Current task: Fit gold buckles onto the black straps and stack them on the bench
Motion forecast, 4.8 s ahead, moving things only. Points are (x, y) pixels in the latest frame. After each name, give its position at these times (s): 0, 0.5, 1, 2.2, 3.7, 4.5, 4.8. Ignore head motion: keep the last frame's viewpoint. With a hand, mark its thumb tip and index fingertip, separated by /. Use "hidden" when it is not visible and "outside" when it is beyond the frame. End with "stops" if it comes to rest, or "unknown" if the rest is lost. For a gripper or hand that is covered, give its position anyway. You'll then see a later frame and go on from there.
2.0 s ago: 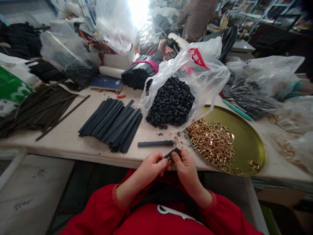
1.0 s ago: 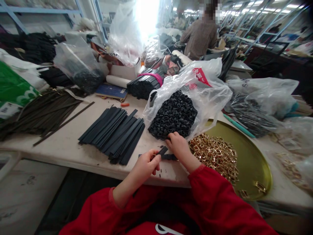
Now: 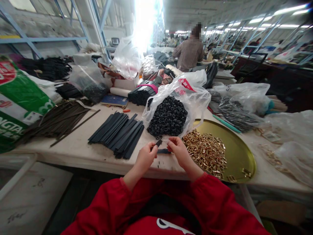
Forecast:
black strap: (157, 145) (146, 147) (155, 145) (161, 158) (164, 177) (168, 183) (166, 175)
gold buckle: hidden hidden hidden (160, 159) (172, 171) hidden hidden
small black loop: hidden (162, 137) (162, 140) (165, 159) (165, 177) hidden hidden
left hand: (157, 148)/(157, 150) (148, 147)/(148, 149) (155, 147)/(156, 150) (160, 161)/(159, 158) (165, 183)/(167, 176) (167, 186)/(167, 181) (164, 179)/(167, 172)
right hand: (168, 143)/(169, 142) (164, 138)/(162, 137) (162, 142)/(164, 140) (171, 154)/(167, 158) (167, 173)/(169, 169) (169, 183)/(168, 185) (170, 178)/(164, 173)

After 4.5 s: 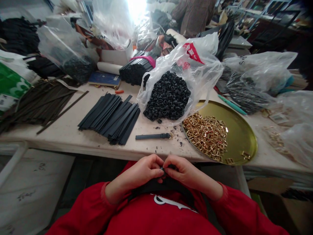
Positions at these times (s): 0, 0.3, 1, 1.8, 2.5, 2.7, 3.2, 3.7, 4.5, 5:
black strap: (164, 170) (163, 162) (150, 136) stops
black strap: hidden hidden hidden (146, 140) (147, 139) (147, 153) (150, 159) (154, 151) (159, 156) (162, 159)
small black loop: hidden hidden hidden hidden (166, 129) (168, 134) (172, 138) (165, 142) (165, 150) (165, 153)
left hand: (164, 172)/(164, 166) (161, 165)/(163, 158) (132, 123)/(130, 123) (143, 144)/(141, 146) (149, 142)/(148, 141) (151, 144)/(156, 153) (153, 152)/(159, 160) (155, 153)/(158, 154) (158, 159)/(158, 168) (160, 162)/(156, 172)
right hand: (166, 169)/(165, 171) (167, 164)/(161, 159) (160, 132)/(160, 129) (158, 122)/(158, 121) (166, 127)/(170, 131) (169, 132)/(171, 136) (175, 135)/(173, 133) (168, 141)/(169, 142) (166, 150)/(166, 148) (167, 158)/(164, 156)

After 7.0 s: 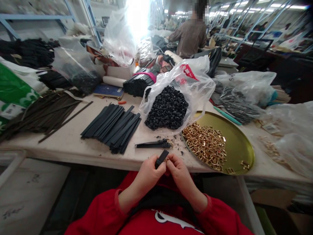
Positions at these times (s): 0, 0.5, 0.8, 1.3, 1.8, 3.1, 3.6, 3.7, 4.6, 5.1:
black strap: (161, 160) (158, 158) (162, 160) (162, 161) (163, 165) (169, 165) (169, 166) (168, 169) (162, 145) (159, 145)
gold buckle: (167, 159) (164, 160) (170, 153) (171, 156) (169, 161) (165, 167) (164, 168) (164, 167) hidden hidden
small black loop: hidden hidden hidden hidden hidden hidden hidden hidden (177, 123) (166, 142)
left hand: (164, 162)/(164, 166) (163, 161)/(164, 165) (160, 160)/(160, 168) (161, 162)/(161, 171) (164, 167)/(166, 174) (167, 168)/(163, 173) (167, 169)/(163, 176) (166, 170)/(163, 177) (161, 146)/(161, 149) (160, 146)/(159, 149)
right hand: (165, 159)/(166, 162) (164, 165)/(166, 160) (172, 154)/(172, 152) (173, 155)/(173, 159) (172, 162)/(169, 157) (169, 163)/(168, 170) (172, 165)/(170, 170) (170, 171)/(168, 172) (176, 124)/(176, 123) (167, 140)/(165, 146)

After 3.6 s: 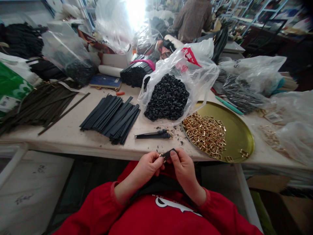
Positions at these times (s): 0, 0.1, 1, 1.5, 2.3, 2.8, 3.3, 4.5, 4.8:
black strap: (168, 155) (167, 158) (161, 136) (159, 135) (163, 148) (158, 151) (163, 155) (163, 159) (162, 153)
gold buckle: (163, 157) (163, 156) hidden hidden (161, 148) hidden hidden hidden hidden
small black loop: hidden hidden (177, 113) (166, 131) (166, 147) (164, 152) (165, 155) hidden hidden
left hand: (166, 157)/(163, 164) (166, 158)/(162, 165) (160, 136)/(160, 139) (159, 136)/(158, 139) (160, 150)/(161, 144) (162, 152)/(156, 150) (164, 158)/(164, 155) (164, 158)/(165, 154) (162, 155)/(161, 160)
right hand: (171, 153)/(169, 159) (169, 159)/(167, 160) (176, 114)/(176, 113) (166, 129)/(165, 136) (166, 145)/(166, 148) (164, 149)/(163, 152) (167, 151)/(168, 148) (168, 157)/(168, 160) (167, 150)/(164, 150)

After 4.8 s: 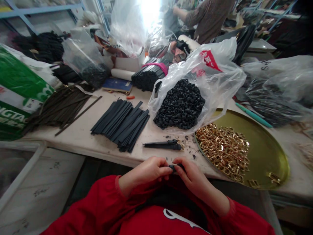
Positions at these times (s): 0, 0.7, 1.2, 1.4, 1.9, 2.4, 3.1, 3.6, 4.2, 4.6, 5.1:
black strap: (172, 168) (161, 143) (165, 139) stops
black strap: hidden hidden (143, 125) (153, 140) (169, 144) (175, 163) (179, 153) (179, 153) (183, 162) (181, 160) (179, 170)
gold buckle: hidden hidden hidden hidden hidden hidden hidden (190, 146) (178, 165) (177, 164) (173, 166)
small black loop: hidden hidden hidden hidden (179, 135) (181, 154) hidden hidden hidden hidden hidden
left hand: (172, 172)/(171, 177) (151, 130)/(150, 129) (143, 130)/(143, 127) (158, 138)/(158, 144) (166, 147)/(167, 153) (176, 166)/(178, 163) (176, 157)/(176, 162) (178, 155)/(178, 161) (181, 167)/(179, 172) (179, 165)/(177, 172) (176, 168)/(173, 176)
right hand: (177, 166)/(174, 164) (174, 147)/(175, 143) (186, 132)/(185, 127) (177, 123)/(176, 121) (179, 134)/(178, 134) (179, 159)/(178, 157) (200, 138)/(204, 138) (195, 145)/(193, 143) (184, 163)/(183, 169) (183, 162)/(182, 165) (180, 171)/(181, 174)

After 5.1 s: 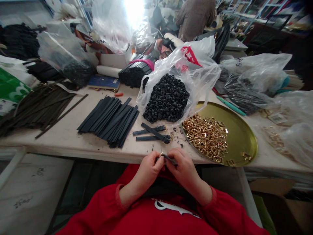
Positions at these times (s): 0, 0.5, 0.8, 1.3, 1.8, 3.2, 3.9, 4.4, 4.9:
black strap: (167, 158) (164, 151) (160, 142) (158, 135) (160, 142) (160, 159) (164, 165) (165, 172) (161, 164)
gold buckle: (162, 155) (159, 149) hidden hidden hidden hidden hidden hidden hidden
small black loop: hidden hidden (174, 115) (172, 120) (170, 137) (165, 160) hidden hidden hidden
left hand: (164, 157)/(162, 164) (165, 154)/(160, 152) (162, 143)/(162, 147) (160, 135)/(159, 140) (160, 144)/(160, 147) (162, 159)/(157, 156) (165, 169)/(165, 166) (165, 175)/(167, 168) (161, 169)/(161, 174)
right hand: (167, 159)/(169, 161) (166, 154)/(166, 154) (176, 117)/(177, 116) (173, 121)/(173, 117) (169, 139)/(172, 138) (166, 160)/(163, 157) (166, 166)/(164, 166) (167, 172)/(165, 173) (167, 162)/(164, 161)

